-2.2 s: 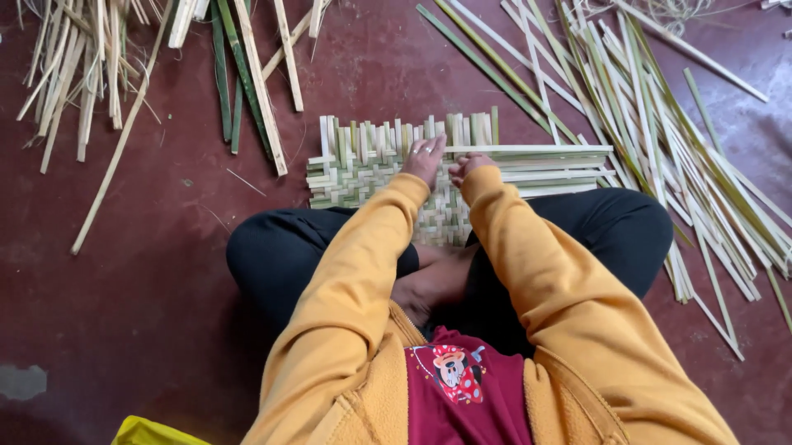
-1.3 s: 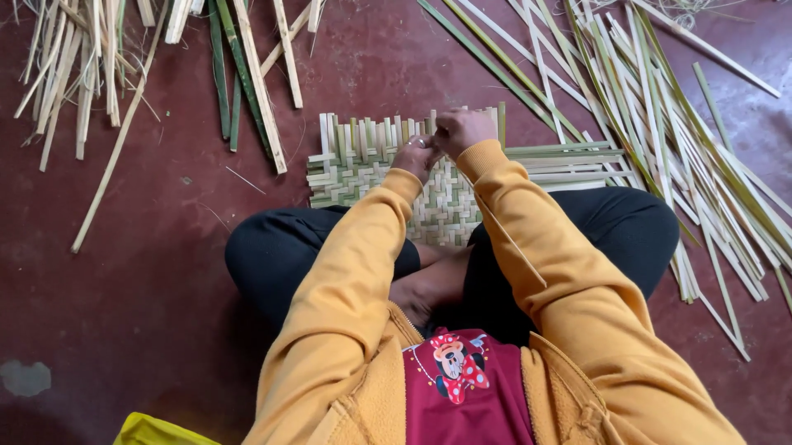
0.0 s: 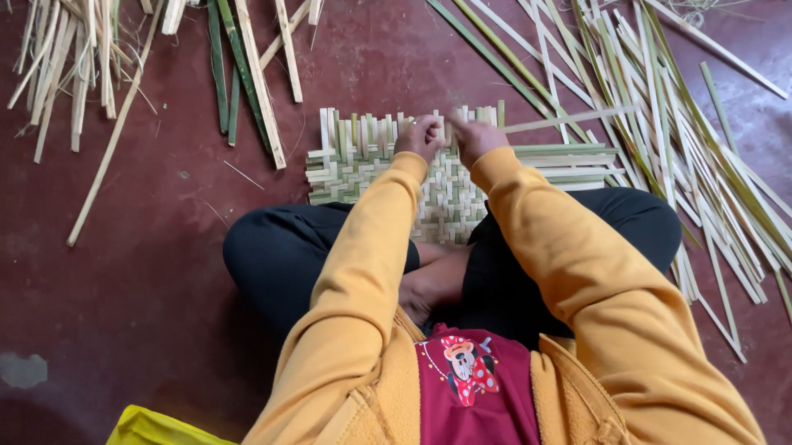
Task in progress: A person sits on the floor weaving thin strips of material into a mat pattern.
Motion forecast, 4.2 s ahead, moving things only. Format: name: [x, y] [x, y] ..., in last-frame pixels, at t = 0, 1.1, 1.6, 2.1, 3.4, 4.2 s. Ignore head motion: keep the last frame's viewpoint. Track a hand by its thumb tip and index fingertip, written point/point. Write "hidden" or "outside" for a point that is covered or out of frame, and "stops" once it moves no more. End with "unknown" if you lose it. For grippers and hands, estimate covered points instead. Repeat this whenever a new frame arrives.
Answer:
pale bamboo strip: [489, 132] [475, 139] [481, 139] [485, 143] [481, 153] [480, 153]
left hand: [441, 146]/[441, 129] [418, 155]/[425, 137] [426, 160]/[433, 144] [451, 138]/[446, 134] [378, 159]/[381, 151] [328, 158]/[326, 152]
right hand: [460, 138]/[449, 121] [447, 156]/[443, 144] [463, 158]/[440, 134] [466, 142]/[461, 139] [431, 142]/[430, 143] [404, 158]/[400, 149]

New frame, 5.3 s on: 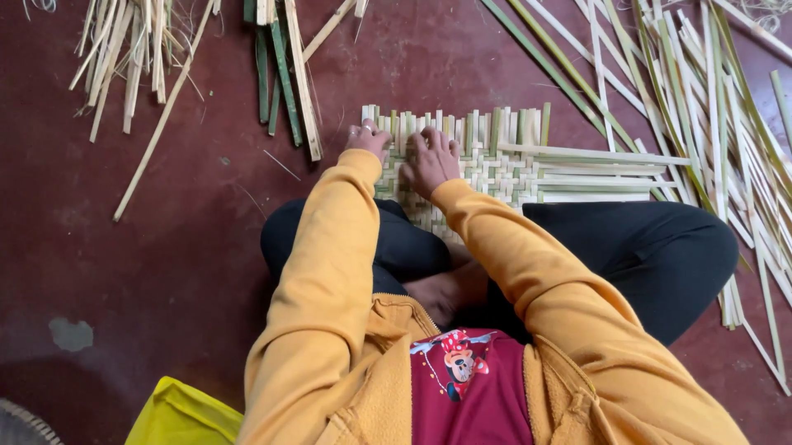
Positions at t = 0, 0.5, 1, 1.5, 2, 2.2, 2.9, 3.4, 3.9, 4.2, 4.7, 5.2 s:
pale bamboo strip: [517, 148] [516, 157] [514, 160] [509, 143] [516, 149] [511, 154] [526, 157] [532, 162] [530, 161] [526, 158] [528, 159] [516, 163]
left hand: [383, 156]/[387, 146] [392, 143]/[392, 146] [394, 147]/[390, 150] [416, 169]/[423, 142] [367, 151]/[363, 148] [359, 148]/[358, 148] [353, 161]/[353, 153] [368, 168]/[366, 158] [357, 163]/[357, 143] [367, 173]/[371, 159] [360, 185]/[373, 162] [368, 189]/[372, 151]
right hand: [408, 167]/[413, 147] [405, 165]/[414, 152] [407, 172]/[415, 156] [429, 180]/[450, 144] [433, 177]/[448, 145] [430, 174]/[445, 147] [407, 175]/[401, 153] [391, 171]/[404, 157] [394, 178]/[399, 145] [397, 177]/[397, 159] [398, 174]/[401, 162] [402, 181]/[396, 153]

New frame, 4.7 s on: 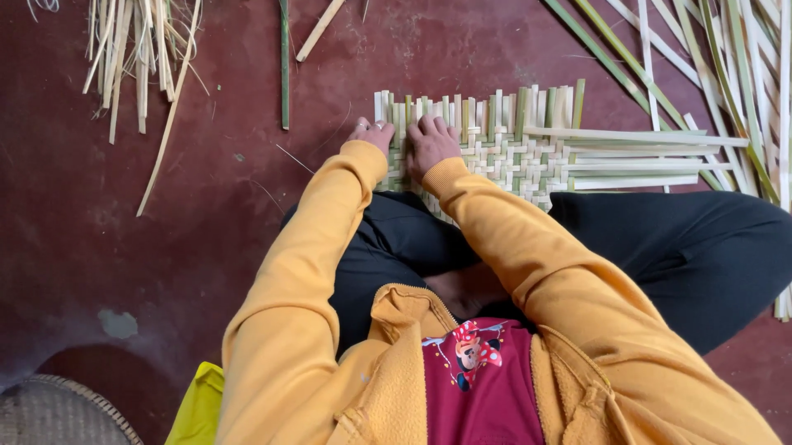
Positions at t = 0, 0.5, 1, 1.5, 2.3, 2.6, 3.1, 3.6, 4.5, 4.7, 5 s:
pale bamboo strip: [547, 131] [534, 136] [547, 126] [544, 118] [538, 125] [535, 124] [542, 133] [543, 167] [530, 187] [522, 195] [527, 155]
left hand: [373, 167]/[386, 142] [381, 170]/[384, 130] [412, 149]/[397, 131] [446, 153]/[469, 122] [483, 140]/[492, 117] [498, 137]/[501, 126] [522, 131]/[534, 125] [521, 139]/[523, 143] [510, 143]/[515, 145] [511, 143]/[516, 148] [509, 139]/[513, 136]
right hand: [410, 154]/[413, 140] [414, 160]/[407, 132] [442, 167]/[431, 131] [548, 123]/[545, 115] [543, 137]/[533, 123] [539, 139]/[531, 128] [549, 95]/[541, 73] [575, 80]/[565, 49] [529, 111]/[532, 109] [530, 103]/[527, 85] [531, 127]/[529, 123]

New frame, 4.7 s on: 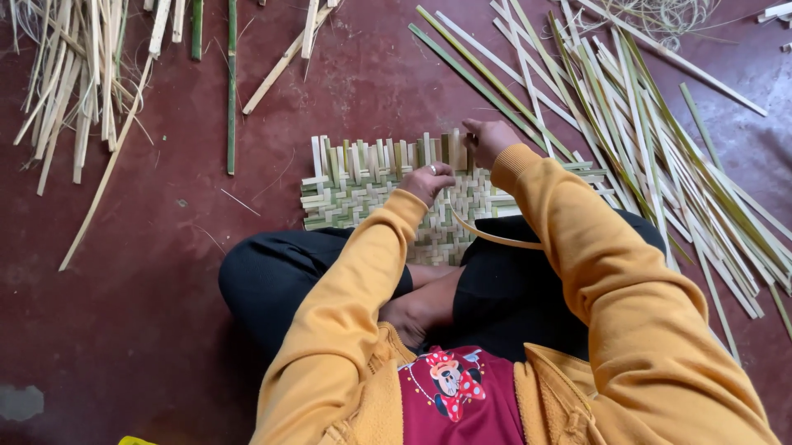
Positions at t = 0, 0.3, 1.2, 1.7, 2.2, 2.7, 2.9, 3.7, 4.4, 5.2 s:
pale bamboo strip: [465, 224] [466, 188] [474, 156] [474, 168] [473, 173] [475, 189] [470, 173] [457, 173] stops
left hand: [451, 179]/[457, 182] [450, 175]/[453, 172] [441, 167]/[451, 149] [446, 180]/[452, 154] [483, 175]/[493, 172] [481, 180]/[482, 182] [478, 174]/[480, 171] [379, 190]/[392, 173] [342, 183]/[350, 165] [342, 194]/[362, 171]
right hand: [465, 144]/[461, 129] [467, 164]/[465, 161] [481, 151]/[473, 150] [487, 164]/[473, 165] [560, 150]/[545, 144] [490, 143]/[486, 137] [493, 175]/[491, 170] [481, 181]/[480, 162] [440, 162]/[443, 158] [396, 188]/[400, 171]

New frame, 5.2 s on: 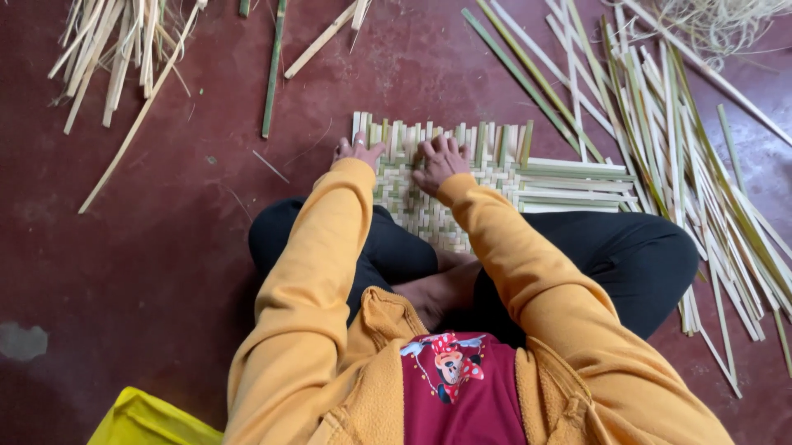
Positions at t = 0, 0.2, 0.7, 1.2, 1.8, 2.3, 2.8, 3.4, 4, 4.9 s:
pale bamboo strip: [549, 68] [549, 68] [549, 68] [549, 68] [541, 76] [621, 108] [689, 13] [459, 116] [383, 127] [459, 100]
yellow-green bamboo strip: [540, 82] [540, 82] [540, 82] [540, 82] [540, 82] [542, 52] [534, 82] stops
left hand: [363, 175]/[385, 153] [363, 172]/[379, 152] [377, 182]/[392, 152] [377, 180]/[394, 152] [372, 183]/[393, 152] [365, 172]/[388, 151] [347, 147]/[342, 114] [367, 118]/[363, 115] [363, 148]/[363, 142] [388, 137]/[391, 128]
right hand: [419, 174]/[425, 158] [410, 179]/[420, 151] [423, 205]/[435, 156] [576, 105]/[582, 98] [584, 120]/[589, 119] [598, 115]/[609, 109] [698, 50]/[694, 14] [446, 125]/[448, 112] [382, 144]/[377, 110] [436, 114]/[435, 99]

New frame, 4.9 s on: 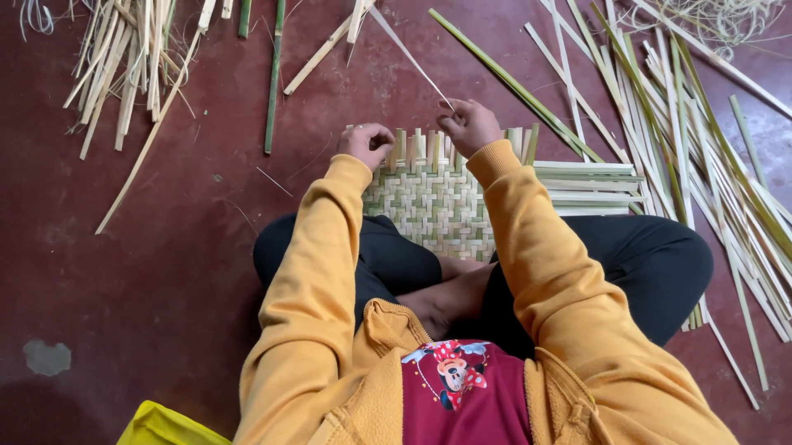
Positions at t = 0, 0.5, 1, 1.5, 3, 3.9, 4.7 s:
pale bamboo strip: [453, 110] [413, 134] [427, 136] [537, 114] [490, 141] [508, 151] [515, 147]
left hand: [390, 149]/[393, 141] [401, 168]/[401, 166] [412, 160]/[417, 147] [403, 183]/[415, 147] [400, 207]/[413, 159] [370, 160]/[378, 134] [381, 164]/[387, 148]
right hand: [435, 125]/[434, 111] [412, 144]/[404, 138] [430, 145]/[432, 141] [538, 118]/[533, 117] [498, 140]/[478, 139] [498, 149]/[486, 147] [404, 176]/[410, 147]

